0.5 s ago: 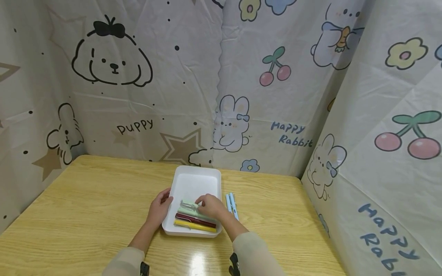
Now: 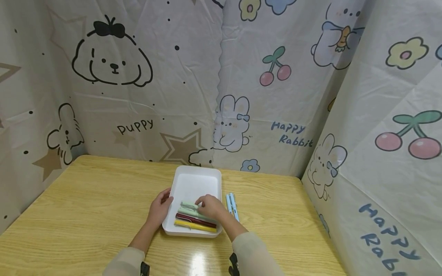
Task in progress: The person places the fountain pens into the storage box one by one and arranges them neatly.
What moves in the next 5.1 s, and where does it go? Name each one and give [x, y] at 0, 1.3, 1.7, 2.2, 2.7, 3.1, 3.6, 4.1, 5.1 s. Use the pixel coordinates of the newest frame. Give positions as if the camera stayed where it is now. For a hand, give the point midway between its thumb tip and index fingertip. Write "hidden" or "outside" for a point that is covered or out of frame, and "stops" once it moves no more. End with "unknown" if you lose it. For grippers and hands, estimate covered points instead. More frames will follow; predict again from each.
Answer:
right hand: [197, 205] [196, 203] [198, 199] [206, 193] [217, 190] [227, 192] [234, 198] [235, 201] [235, 204]

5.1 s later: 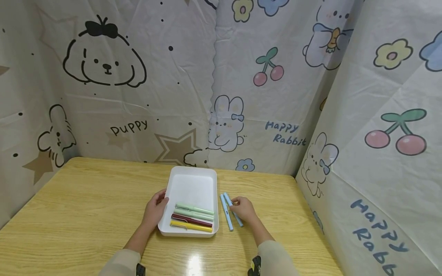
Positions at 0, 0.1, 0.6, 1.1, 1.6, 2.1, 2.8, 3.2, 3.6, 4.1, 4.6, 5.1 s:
light blue fountain pen: [233, 209] [233, 209] [233, 208] [235, 205] [236, 204] [237, 202] [237, 200] [235, 196] [231, 195] [226, 196] [221, 194] [214, 195]
right hand: [230, 203] [230, 203] [230, 203] [232, 201] [232, 199] [233, 197] [233, 196] [231, 193] [227, 193] [223, 192] [217, 192] [211, 192]

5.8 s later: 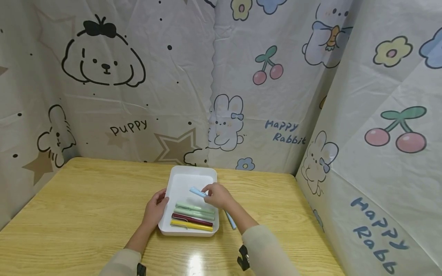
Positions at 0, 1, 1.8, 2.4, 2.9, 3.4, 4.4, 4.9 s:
light blue fountain pen: [207, 197] [197, 199] [196, 199] [196, 200] [196, 201] [196, 202] stops
right hand: [204, 194] [194, 196] [193, 197] [193, 197] [193, 198] [193, 199] stops

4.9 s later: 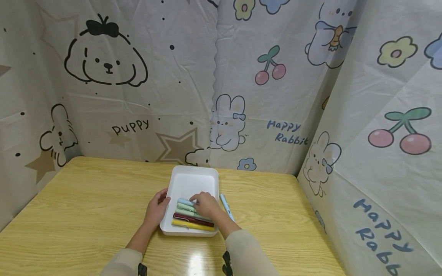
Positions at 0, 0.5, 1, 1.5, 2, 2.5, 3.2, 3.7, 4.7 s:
right hand: [193, 201] [193, 200] [193, 198] [196, 192] [204, 187] [214, 187] [223, 192] [227, 197] [225, 202]

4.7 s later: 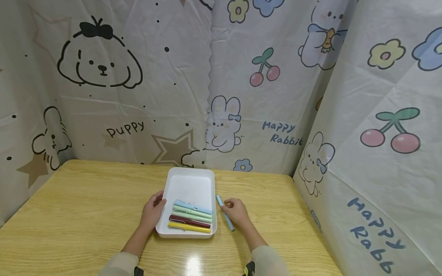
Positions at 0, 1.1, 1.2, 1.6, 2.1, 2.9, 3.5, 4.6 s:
light blue fountain pen: [225, 212] [229, 209] [229, 209] [231, 207] [232, 202] [234, 195] [233, 195] [225, 191]
right hand: [222, 203] [225, 204] [225, 204] [226, 202] [227, 197] [228, 191] [227, 191] [220, 188]

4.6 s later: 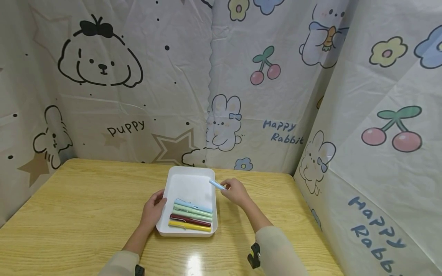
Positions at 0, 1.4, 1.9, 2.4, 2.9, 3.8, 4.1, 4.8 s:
light blue fountain pen: [226, 190] [208, 188] [199, 191] [192, 194] [189, 198] [191, 198] [192, 198] [195, 199]
right hand: [220, 187] [204, 186] [195, 189] [188, 192] [185, 195] [187, 195] stops

